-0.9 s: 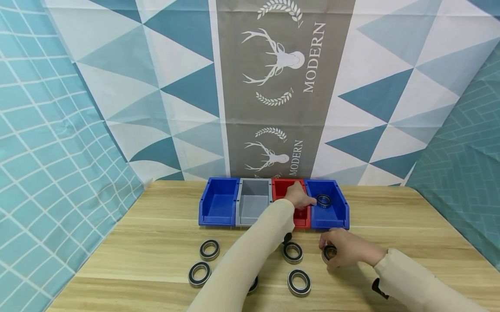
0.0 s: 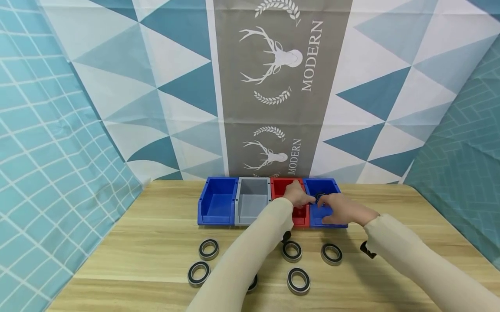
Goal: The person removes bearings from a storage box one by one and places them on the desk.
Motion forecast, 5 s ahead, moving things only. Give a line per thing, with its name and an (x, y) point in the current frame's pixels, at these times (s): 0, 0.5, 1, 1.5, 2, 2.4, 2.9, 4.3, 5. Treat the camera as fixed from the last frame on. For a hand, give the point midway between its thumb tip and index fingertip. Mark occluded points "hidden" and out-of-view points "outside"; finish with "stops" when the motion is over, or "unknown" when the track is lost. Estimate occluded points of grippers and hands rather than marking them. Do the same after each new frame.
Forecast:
right hand: (317, 218) (315, 208) (314, 204) (313, 201) (314, 203) (313, 204) (311, 203) (312, 206) (313, 208)

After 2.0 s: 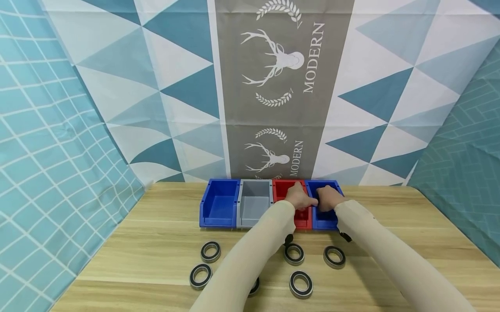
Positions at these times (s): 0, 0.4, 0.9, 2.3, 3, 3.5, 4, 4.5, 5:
black and silver ball bearing: hidden hidden hidden (320, 202) (322, 204) (325, 205) (327, 208) (327, 210) (327, 216)
right hand: (316, 205) (315, 206) (313, 205) (314, 208) (315, 210) (319, 213) (320, 215) (319, 217) (320, 223)

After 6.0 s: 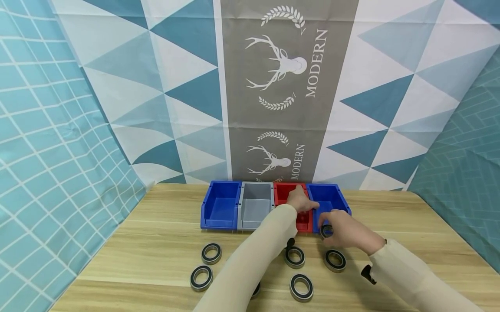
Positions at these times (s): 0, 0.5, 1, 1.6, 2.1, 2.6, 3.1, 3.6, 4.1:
black and silver ball bearing: (327, 231) (327, 239) (326, 247) (327, 255) (329, 265) (333, 271) (337, 278) (343, 290) (345, 292)
right hand: (319, 239) (316, 247) (316, 255) (318, 265) (320, 274) (322, 282) (325, 288) (331, 299) (334, 302)

